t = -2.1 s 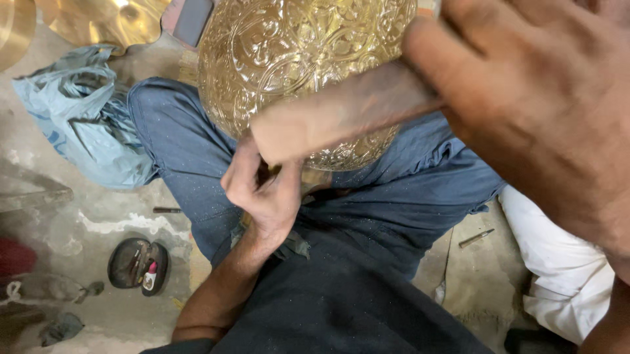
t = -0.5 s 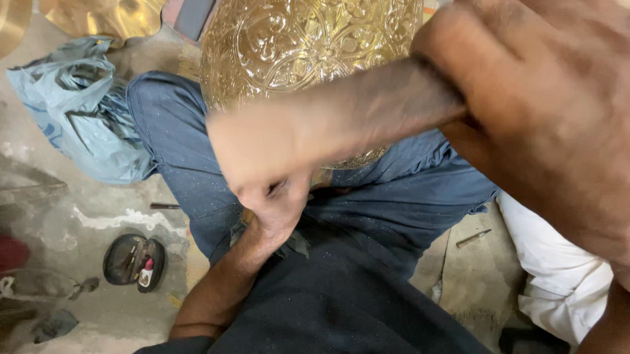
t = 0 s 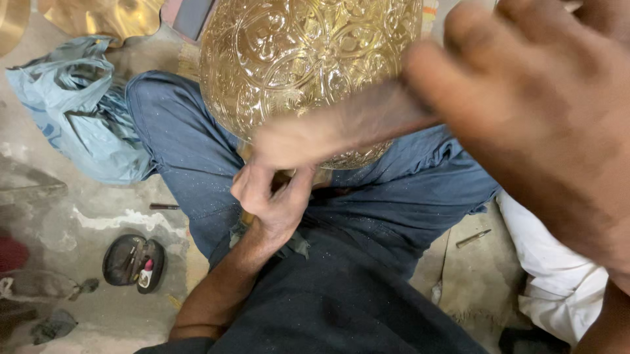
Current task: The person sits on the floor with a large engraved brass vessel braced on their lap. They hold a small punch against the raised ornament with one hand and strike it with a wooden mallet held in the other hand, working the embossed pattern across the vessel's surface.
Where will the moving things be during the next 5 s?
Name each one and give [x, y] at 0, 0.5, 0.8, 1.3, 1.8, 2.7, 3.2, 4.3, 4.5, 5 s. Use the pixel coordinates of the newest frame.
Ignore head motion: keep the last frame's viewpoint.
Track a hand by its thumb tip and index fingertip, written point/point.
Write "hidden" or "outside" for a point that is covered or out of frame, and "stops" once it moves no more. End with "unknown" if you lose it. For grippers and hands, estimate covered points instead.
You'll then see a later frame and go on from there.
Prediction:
wooden mallet: [374, 115] [361, 167] [363, 117] [373, 121] [370, 125] [412, 130] [535, 30] [422, 144] [423, 144] [473, 135]
small metal punch: hidden hidden hidden hidden hidden hidden [140, 107] hidden hidden [160, 15]
large engraved brass vessel: [310, 69] [310, 69] [310, 69] [310, 69] [310, 69] [310, 69] [310, 69] [314, 85] stops
left hand: [311, 156]/[287, 152] [310, 156]/[292, 151] [304, 151]/[288, 144] [304, 153]/[289, 154] [302, 149]/[287, 138] [316, 155]/[306, 140] [159, 116]/[137, 100] [222, 58]/[236, 41] [223, 56]/[233, 37] [195, 47]/[180, 36]
right hand: [463, 96]/[450, 67] [447, 88]/[430, 41] [441, 93]/[428, 48] [448, 97]/[443, 70] [430, 113]/[427, 66] [441, 96]/[441, 73] [465, 63]/[471, 71] [418, 118]/[398, 112] [415, 122]/[395, 115] [435, 119]/[442, 111]

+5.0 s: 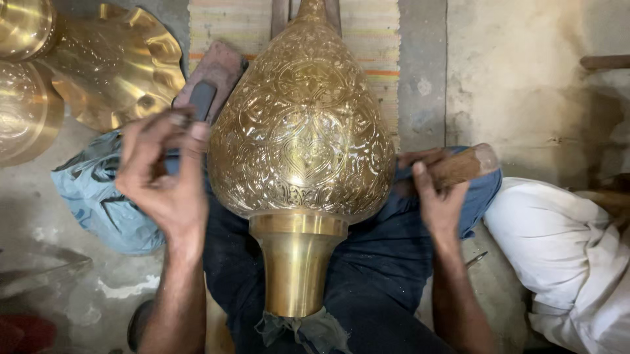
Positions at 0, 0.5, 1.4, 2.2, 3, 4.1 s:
wooden mallet: [448, 172] [386, 106] [418, 89] [417, 98] [404, 106] [418, 86]
small metal punch: [177, 120] [331, 140] [330, 139] [331, 138] [334, 138] [342, 143]
left hand: [206, 139]/[194, 132] [331, 161]/[330, 134] [332, 163]/[326, 131] [333, 163]/[330, 134] [334, 163]/[330, 136] [341, 167]/[338, 136]
right hand: [413, 162]/[418, 154] [402, 126]/[401, 86] [430, 121]/[436, 89] [425, 113]/[446, 88] [432, 120]/[442, 94] [426, 117]/[433, 92]

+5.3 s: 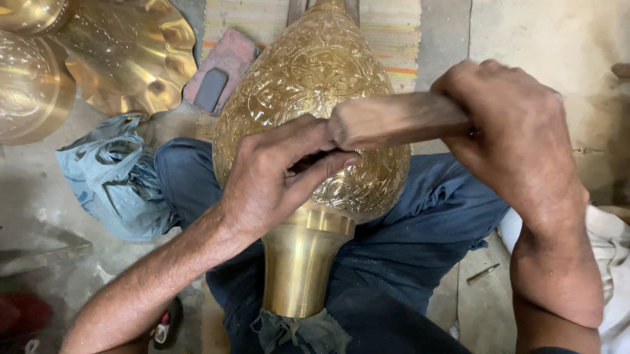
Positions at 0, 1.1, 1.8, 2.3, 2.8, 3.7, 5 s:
wooden mallet: [418, 118] [427, 112] [450, 89] [411, 121] [415, 122] [416, 124] [422, 129]
right hand: [439, 120]/[446, 90] [440, 121]/[454, 93] [437, 128]/[451, 104] [438, 130]/[447, 105] [447, 127]/[450, 104] [452, 124]/[451, 95] [444, 132]/[446, 107]

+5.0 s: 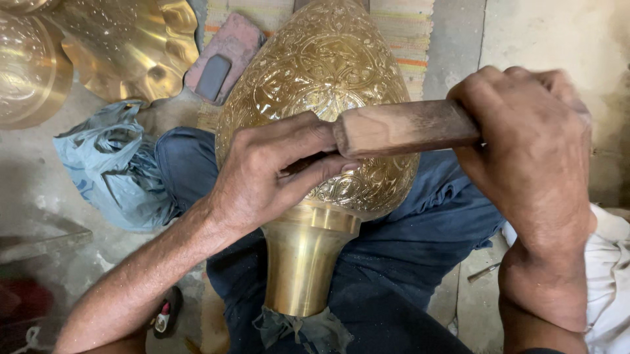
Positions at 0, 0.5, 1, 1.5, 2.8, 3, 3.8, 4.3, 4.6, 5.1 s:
wooden mallet: [433, 126] [442, 119] [493, 84] [443, 123] [518, 118] [498, 120] [421, 121] [420, 92] [426, 91] [424, 89]
small metal punch: hidden [356, 145] [357, 145] [351, 149] [355, 153] [350, 154] [287, 94] [336, 133] stops
left hand: [346, 170]/[348, 140] [348, 170]/[349, 140] [343, 172]/[349, 136] [343, 168]/[351, 135] [339, 178]/[355, 142] [332, 174]/[348, 142] [299, 117]/[296, 89] [332, 158]/[331, 125] [333, 159]/[328, 125] [331, 163]/[328, 135]
right hand: [456, 130]/[460, 104] [455, 121]/[478, 101] [464, 130]/[472, 111] [468, 111]/[480, 100] [452, 140]/[471, 106] [456, 140]/[474, 124] [441, 140]/[457, 120] [442, 126]/[447, 63] [464, 97]/[463, 67] [430, 121]/[446, 98]

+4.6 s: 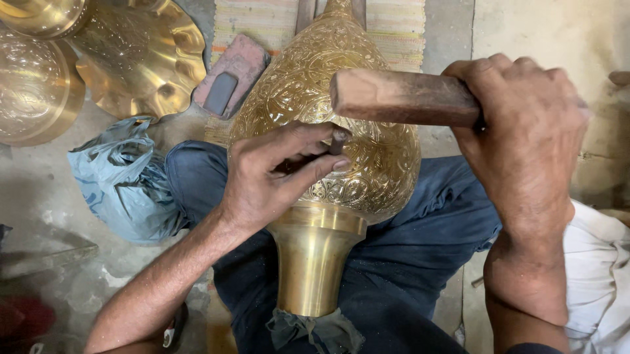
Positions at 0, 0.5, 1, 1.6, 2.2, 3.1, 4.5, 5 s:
wooden mallet: [423, 100] [421, 99] [411, 128] [458, 112] [428, 128] [425, 121] [403, 122] [401, 139]
small metal punch: [338, 142] [339, 144] [341, 144] [343, 143] [344, 142] [331, 153] [321, 153] hidden
left hand: [338, 166]/[333, 134] [336, 170]/[333, 144] [334, 167]/[330, 140] [336, 165]/[340, 133] [345, 160]/[350, 130] [330, 171]/[331, 141] [320, 172]/[318, 151] [321, 172]/[316, 149]
right hand: [459, 105]/[457, 78] [428, 128]/[442, 106] [427, 129]/[440, 106] [436, 129]/[453, 118] [432, 158]/[452, 134] [433, 133]/[450, 112] [421, 151]/[433, 125] [418, 140]/[439, 122]

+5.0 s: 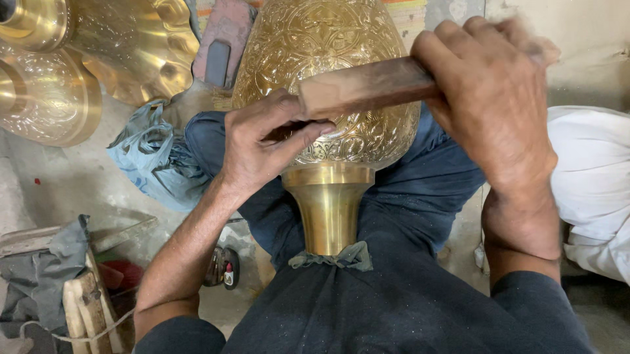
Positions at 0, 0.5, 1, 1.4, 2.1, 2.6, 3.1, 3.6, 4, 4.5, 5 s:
wooden mallet: [399, 83] [401, 82] [393, 85] [397, 83] [390, 82] [390, 82] [382, 79] [396, 53] [384, 82] [394, 55] [383, 84]
right hand: [418, 80]/[436, 59] [428, 85]/[435, 61] [424, 86]/[425, 63] [418, 81]/[428, 58] [410, 81]/[422, 53] [428, 86]/[430, 62] [412, 83]/[424, 59] [425, 88]/[432, 63] stops

